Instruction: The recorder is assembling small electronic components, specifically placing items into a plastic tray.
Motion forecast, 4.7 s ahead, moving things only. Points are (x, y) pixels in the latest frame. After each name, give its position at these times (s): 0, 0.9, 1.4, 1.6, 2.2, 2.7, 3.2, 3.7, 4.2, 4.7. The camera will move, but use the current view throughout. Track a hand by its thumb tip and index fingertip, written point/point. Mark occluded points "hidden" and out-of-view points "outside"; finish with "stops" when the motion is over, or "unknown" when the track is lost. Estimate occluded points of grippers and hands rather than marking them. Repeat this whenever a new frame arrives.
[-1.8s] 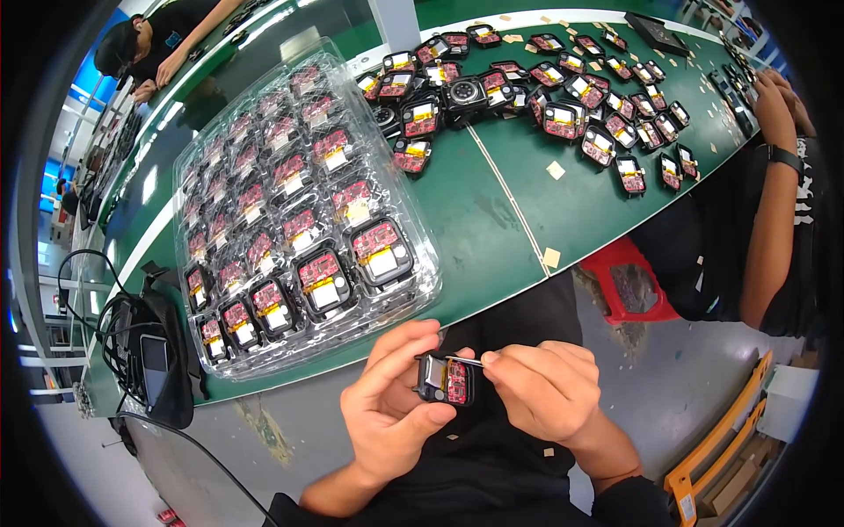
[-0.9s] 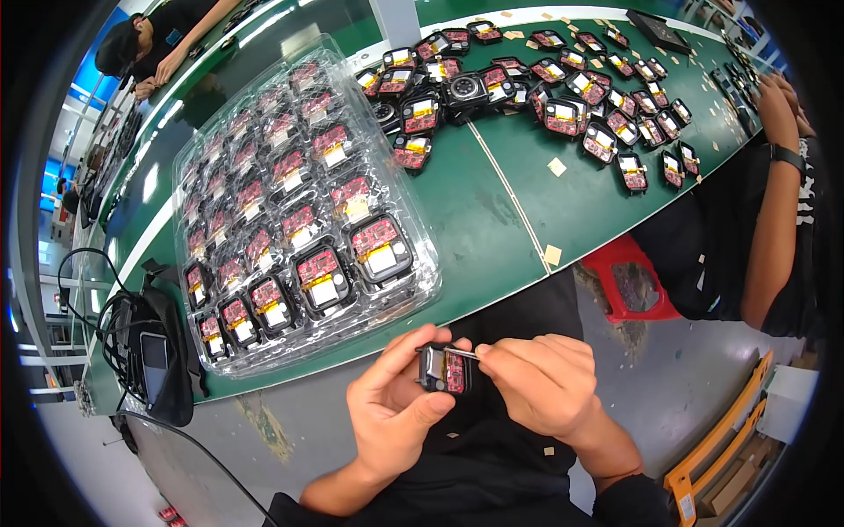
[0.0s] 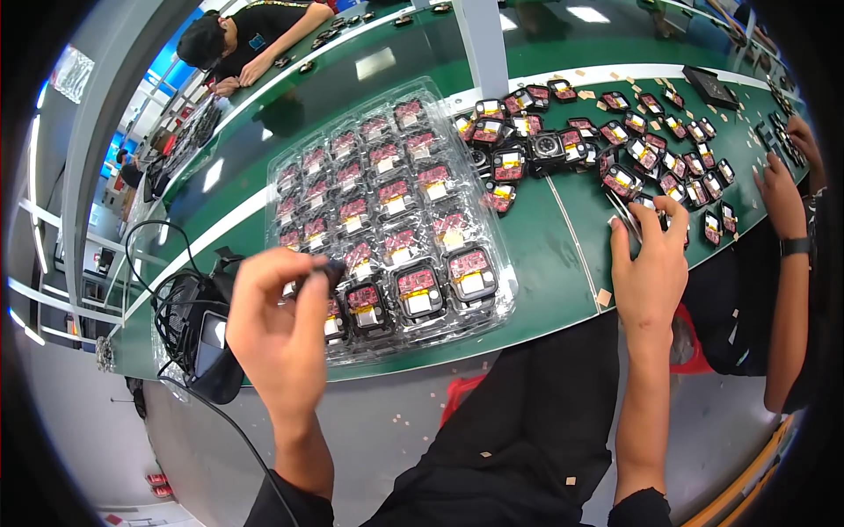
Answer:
metal tweezers: (622, 213) (620, 219) (621, 221) (621, 221) (622, 222) (616, 255) (584, 409) (528, 421) (521, 370) (530, 376)
open smartwatch case with red board: (326, 273) (290, 258) (321, 266) (323, 266) (317, 266) (319, 264) (312, 264) stops
open smartwatch case with red board: (644, 208) hidden hidden hidden hidden (624, 249) (566, 343) (493, 382) (502, 372) (508, 379)
left hand: (312, 279)/(302, 259) (280, 274)/(273, 229) (312, 286)/(315, 264) (312, 285)/(319, 263) (308, 279)/(315, 263) (313, 282)/(319, 268) (304, 291)/(301, 274) (474, 419)/(492, 352) (497, 420)/(484, 350) (501, 423)/(497, 353)
right hand: (622, 224)/(637, 209) (620, 228)/(634, 206) (620, 228)/(634, 205) (620, 228)/(633, 205) (621, 228)/(635, 205) (613, 254)/(627, 232) (528, 390)/(563, 342) (489, 437)/(514, 365) (531, 384)/(539, 361) (539, 384)/(546, 368)

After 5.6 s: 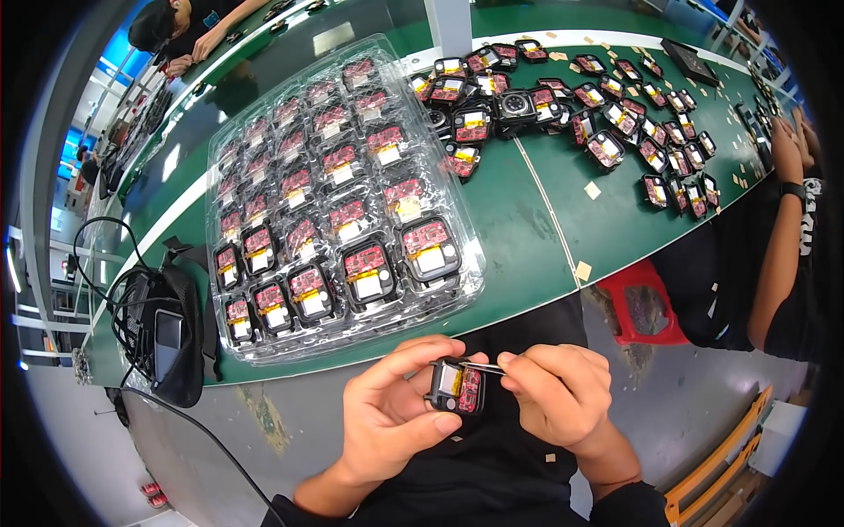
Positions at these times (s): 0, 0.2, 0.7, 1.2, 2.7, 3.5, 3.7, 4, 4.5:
metal tweezers: (485, 368) (486, 370) (488, 368) (493, 367) (531, 176) (563, 338) (547, 336) (533, 358) (491, 379)
open smartwatch case with red board: (456, 387) (458, 387) (462, 386) (469, 384) (300, 223) stops
open smartwatch case with red board: hidden hidden hidden hidden hidden (488, 358) (487, 362) (491, 367) (455, 371)
black smartwatch case with round sensor back: (514, 105) (514, 105) (514, 105) (514, 105) (511, 144) stops
left hand: (458, 425)/(446, 341) (460, 424)/(449, 346) (460, 423)/(446, 348) (477, 424)/(452, 340) (331, 279)/(308, 240) (484, 433)/(424, 335) (501, 423)/(433, 353) (492, 391)/(460, 359) (447, 428)/(428, 331)
right hand: (496, 371)/(505, 354) (504, 372)/(508, 358) (500, 372)/(506, 357) (509, 374)/(513, 359) (548, 188)/(540, 145) (514, 350)/(487, 326) (513, 367)/(484, 345) (511, 379)/(480, 360) (493, 384)/(502, 355)

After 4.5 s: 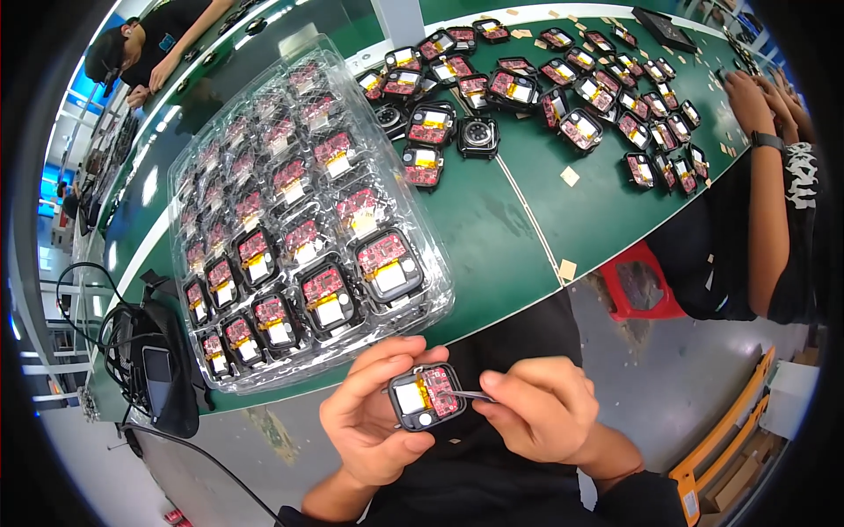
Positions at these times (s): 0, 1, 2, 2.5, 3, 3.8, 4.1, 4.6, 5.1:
metal tweezers: (472, 394) (459, 375) (597, 216) (566, 165) (572, 307) (527, 413) (498, 382) (480, 369) (486, 371)
open smartwatch case with red board: (426, 397) (436, 399) (358, 417) (299, 228) stops
open smartwatch case with red board: (580, 129) (580, 129) (580, 129) (563, 150) (526, 268) (464, 416) (445, 402) (461, 393) (464, 396)
left hand: (429, 449)/(399, 350) (441, 433)/(425, 354) (395, 458)/(326, 383) (331, 274)/(302, 240) (339, 284)/(306, 237) (423, 429)/(441, 369) (428, 435)/(422, 350) (451, 433)/(432, 349) (466, 440)/(439, 361)
right hand: (476, 397)/(480, 369) (480, 377)/(477, 363) (571, 219)/(582, 189) (564, 166)/(569, 153) (506, 306)/(538, 262) (479, 442)/(465, 401) (481, 401)/(475, 347) (505, 376)/(503, 359) (498, 375)/(505, 364)

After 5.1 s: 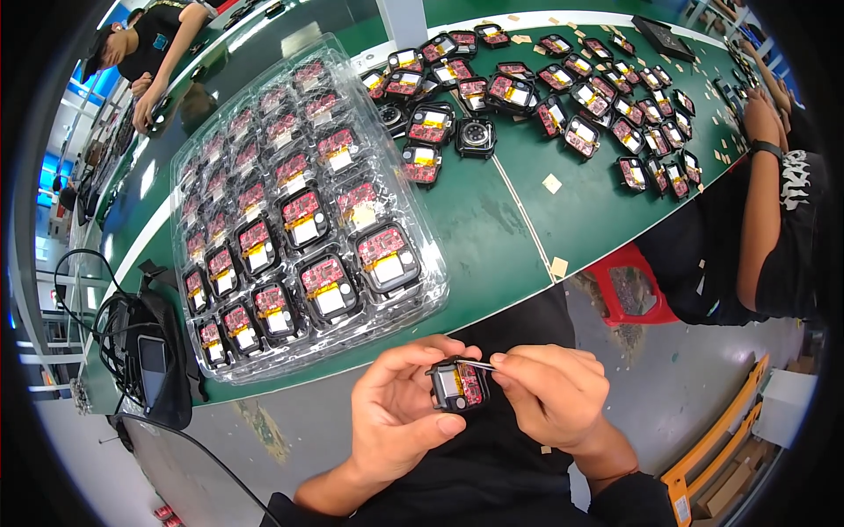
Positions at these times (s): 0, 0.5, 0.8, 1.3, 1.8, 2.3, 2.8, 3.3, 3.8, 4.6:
metal tweezers: (480, 365) (474, 368) (477, 369) (480, 364) (476, 366) (477, 367) (484, 367) (476, 375) (567, 166) (564, 198)
open smartwatch case with red board: (459, 385) (458, 388) (459, 388) (459, 383) (458, 387) (461, 387) (463, 387) (461, 396) (323, 266) (366, 187)
open smartwatch case with red board: (582, 136) (582, 136) (582, 136) (582, 136) (582, 136) (582, 136) (582, 136) (582, 136) (582, 136) (566, 180)
left hand: (460, 430)/(435, 352) (456, 430)/(438, 352) (449, 430)/(440, 349) (453, 417)/(441, 342) (454, 421)/(438, 343) (458, 422)/(438, 349) (458, 419)/(445, 350) (456, 435)/(434, 359) (364, 299)/(308, 278) (386, 224)/(375, 189)
right hand: (492, 370)/(499, 358) (487, 375)/(493, 361) (490, 375)/(496, 362) (491, 369)/(499, 356) (488, 372)/(493, 360) (491, 373)/(497, 359) (501, 372)/(503, 360) (500, 377)/(502, 365) (561, 176)/(586, 146) (550, 198)/(571, 187)

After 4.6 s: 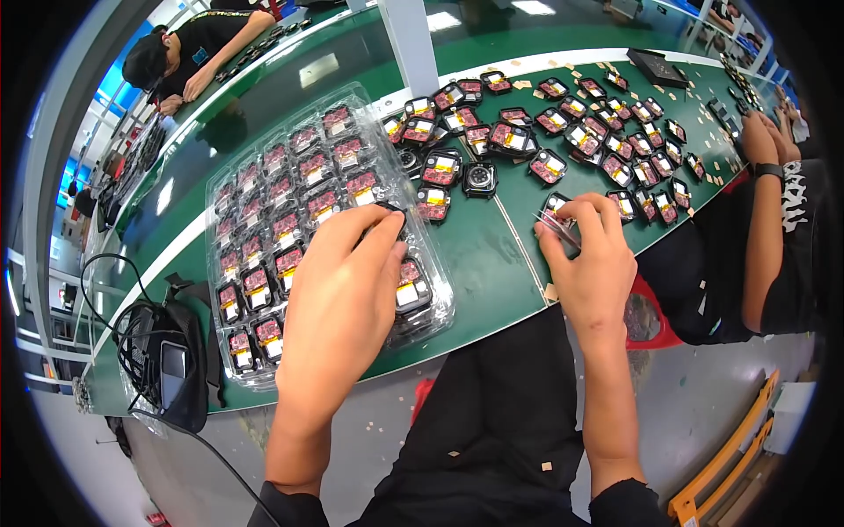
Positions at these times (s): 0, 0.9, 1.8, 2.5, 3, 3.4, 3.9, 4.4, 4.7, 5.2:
metal tweezers: (558, 229) (558, 227) (556, 233) (580, 394) (501, 378) (498, 369) (503, 375) (493, 378) (511, 366) (594, 244)
open smartwatch case with red board: (558, 213) (557, 212) (557, 216) (520, 349) (470, 375) (475, 379) (483, 383) (476, 388) (452, 410) (209, 281)
open smartwatch case with red board: (620, 206) (620, 206) (620, 206) (620, 206) (620, 206) (620, 206) (620, 206) (620, 206) (620, 206) (593, 223)
left hand: (401, 253)/(393, 223) (382, 246)/(393, 219) (396, 231)/(397, 211) (494, 398)/(474, 309) (477, 428)/(448, 350) (484, 430)/(453, 354) (490, 430)/(463, 359) (486, 429)/(452, 365) (467, 461)/(427, 388) (222, 287)/(203, 286)
right hand: (545, 230)/(564, 219) (544, 229)/(564, 220) (548, 235)/(564, 222) (507, 385)/(537, 333) (493, 385)/(505, 356) (513, 372)/(511, 351) (513, 384)/(514, 362) (504, 380)/(507, 365) (517, 369)/(516, 343) (586, 239)/(602, 220)

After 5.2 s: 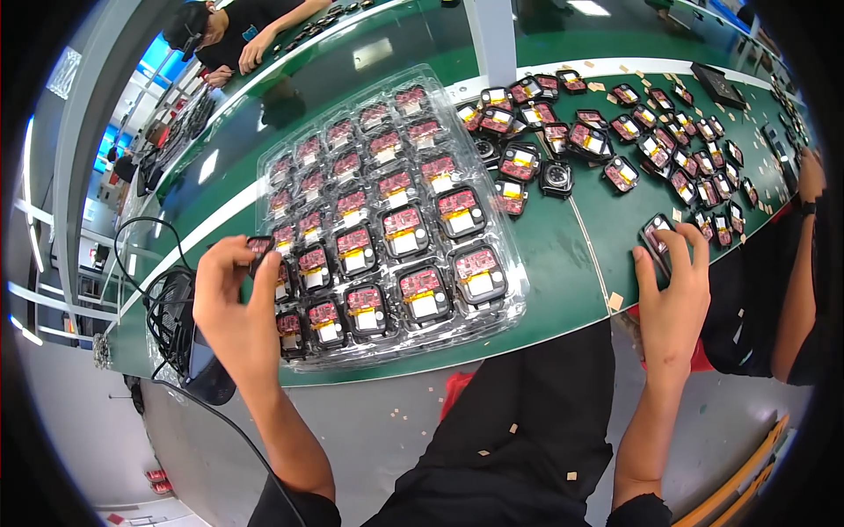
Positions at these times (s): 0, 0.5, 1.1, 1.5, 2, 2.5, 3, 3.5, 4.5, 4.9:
metal tweezers: (655, 257) (641, 278) (608, 313) (592, 349) (593, 365) (599, 415) (568, 403) (523, 390) stops
open smartwatch case with red board: (260, 253) (280, 230) stops
open smartwatch case with red board: (658, 236) (636, 252) (602, 282) (577, 303) (569, 315) (562, 357) (513, 409) (512, 407) stops
left hand: (272, 260)/(251, 257) (289, 251)/(278, 226) (293, 257)/(279, 219) (292, 260)/(267, 220) (289, 271)/(277, 248) (303, 340)/(273, 297) (504, 453)/(511, 367) (510, 455)/(498, 377) (516, 448)/(497, 380) (515, 444)/(498, 375)
right hand: (649, 251)/(665, 235) (634, 269)/(640, 252) (591, 301)/(604, 284) (564, 324)/(581, 304) (556, 343)/(576, 321) (535, 395)/(578, 354) (520, 435)/(557, 361) (535, 397)/(544, 385) stops

